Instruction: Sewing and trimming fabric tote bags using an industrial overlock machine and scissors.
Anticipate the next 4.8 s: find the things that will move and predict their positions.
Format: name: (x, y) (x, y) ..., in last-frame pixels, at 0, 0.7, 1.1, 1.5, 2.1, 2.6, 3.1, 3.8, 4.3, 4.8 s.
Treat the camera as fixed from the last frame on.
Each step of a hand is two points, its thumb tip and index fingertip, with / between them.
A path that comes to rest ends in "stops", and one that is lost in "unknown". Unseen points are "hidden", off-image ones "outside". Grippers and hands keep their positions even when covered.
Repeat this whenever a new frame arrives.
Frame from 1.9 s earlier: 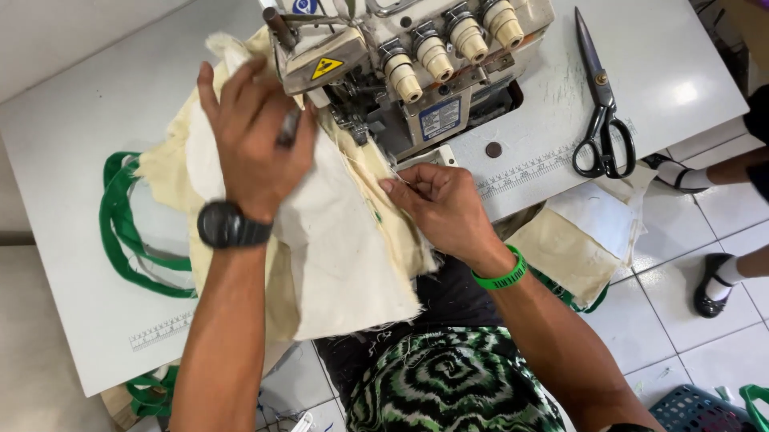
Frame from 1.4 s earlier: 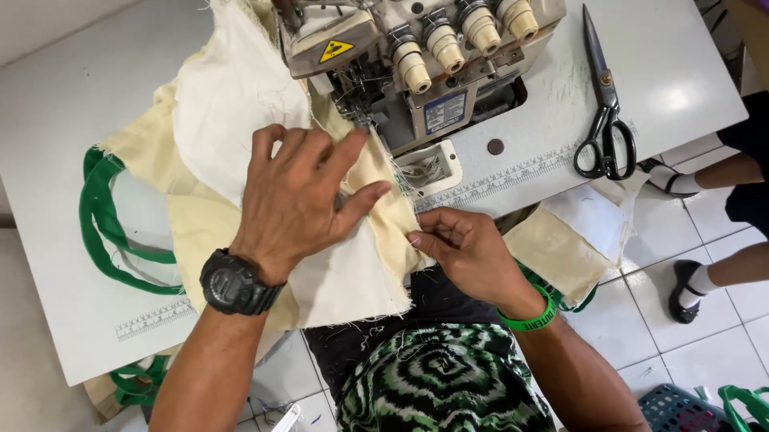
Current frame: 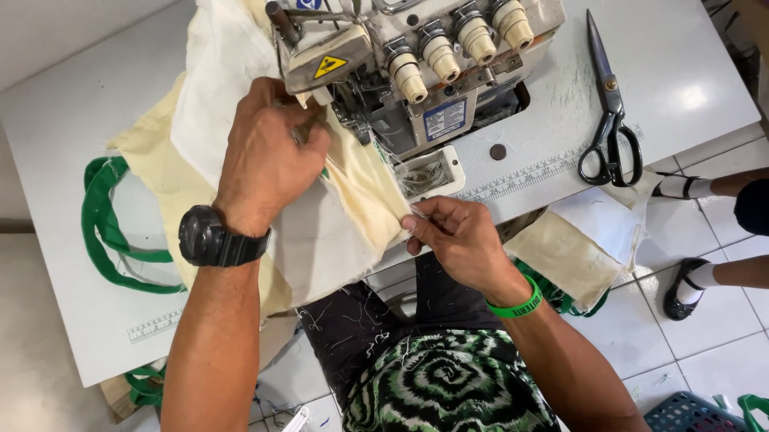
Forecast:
cream and white tote bag with green handles: (246, 168) (238, 156) (233, 147) (223, 179) (214, 167) (192, 147) (167, 144) (132, 175) (119, 195) (144, 202)
black-handled scissors: (612, 110) (612, 110) (612, 110) (612, 110) (612, 110) (614, 115) (618, 132) (428, 262) (404, 228) (588, 141)
left hand: (320, 128)/(322, 120) (294, 105)/(304, 110) (287, 95)/(294, 105) (387, 226)/(391, 187) (350, 202)/(361, 183) (330, 173)/(349, 144) (312, 135)/(325, 105) (284, 143)/(268, 115) (270, 177)/(253, 122) (302, 218)/(281, 184)
right hand: (404, 222)/(405, 225) (390, 192)/(406, 183) (385, 184)/(405, 176) (389, 185)/(399, 177) (382, 176)/(405, 171) (576, 151)/(590, 137) (601, 180)/(632, 138) (471, 311)/(443, 293) (414, 257)/(408, 243) (570, 188)/(593, 165)

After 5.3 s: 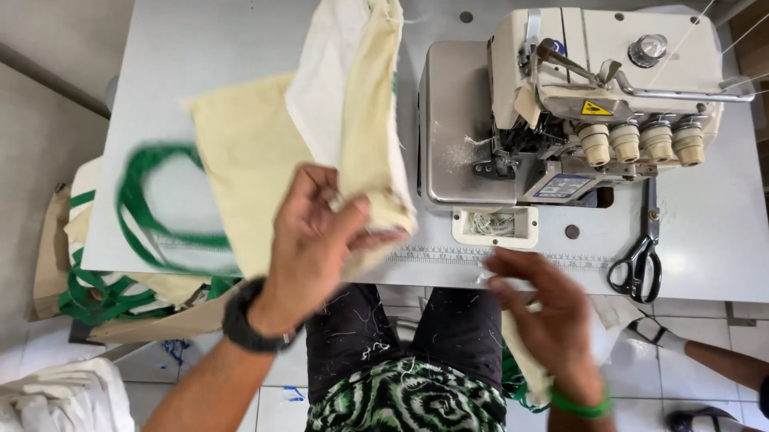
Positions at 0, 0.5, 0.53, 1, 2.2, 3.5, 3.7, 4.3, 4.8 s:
cream and white tote bag with green handles: (294, 150) (389, 251) (399, 256) (436, 272) (462, 273) (446, 269) (443, 268) (437, 263) (439, 245)
left hand: (365, 204)/(352, 189) (433, 245)/(420, 236) (426, 234)/(409, 228) (493, 134)/(486, 113) (490, 225)/(525, 187) (497, 208)/(490, 199) (492, 198)/(505, 181) (493, 176)/(503, 160) (492, 145)/(489, 144)
right hand: (499, 287)/(503, 254) (530, 241)/(522, 232) (527, 236)/(519, 227) (507, 222)/(497, 224) (516, 271)/(500, 285) (504, 275)/(494, 285) (501, 304)/(493, 317) (494, 296)/(487, 300) (502, 267)/(494, 270)

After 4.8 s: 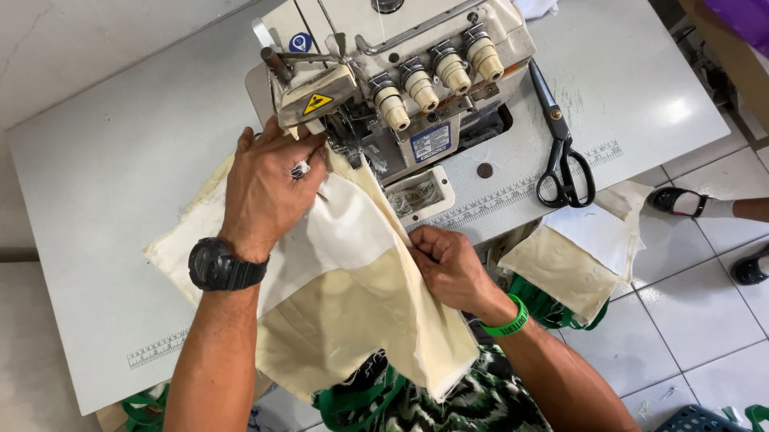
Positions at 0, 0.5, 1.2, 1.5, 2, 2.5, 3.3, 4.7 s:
cream and white tote bag with green handles: (327, 264) (312, 245) (261, 228) (280, 237) (283, 242) (269, 214) (249, 185) (201, 168)
black-handled scissors: (561, 139) (561, 139) (561, 139) (561, 139) (561, 139) (561, 139) (561, 139) (564, 178)
left hand: (324, 149)/(327, 147) (293, 128)/(288, 145) (324, 353)/(321, 344) (370, 406)/(343, 409) (348, 216)/(345, 196) (332, 183)/(327, 156) (361, 218)/(355, 193) (294, 146)/(305, 135)
right hand: (404, 251)/(400, 256) (383, 217)/(385, 231) (382, 300)/(399, 309) (391, 284)/(418, 302) (411, 296)/(446, 316) (395, 260)/(409, 280) (379, 212)/(384, 231) (571, 215)/(576, 180)

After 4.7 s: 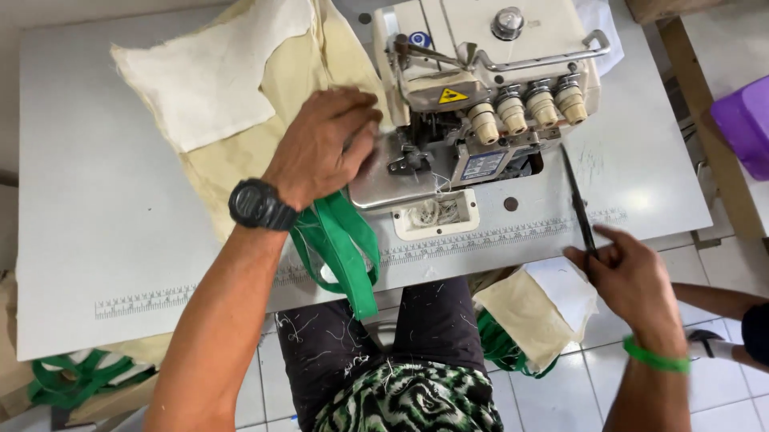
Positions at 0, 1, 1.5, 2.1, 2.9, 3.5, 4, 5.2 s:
cream and white tote bag with green handles: (258, 126) (238, 156) (245, 163) (245, 163) (245, 163) (240, 166) (20, 316) (346, 272)
black-handled scissors: (584, 226) (438, 217) (507, 205) (565, 195) stops
left hand: (373, 130)/(377, 123) (351, 212)/(358, 215) (152, 249)/(135, 250) (195, 251)/(193, 220) (217, 252)/(191, 236) (305, 260)/(304, 258) outside (425, 181)/(414, 164)
right hand: (587, 258)/(593, 230) (455, 253)/(453, 239) unknown

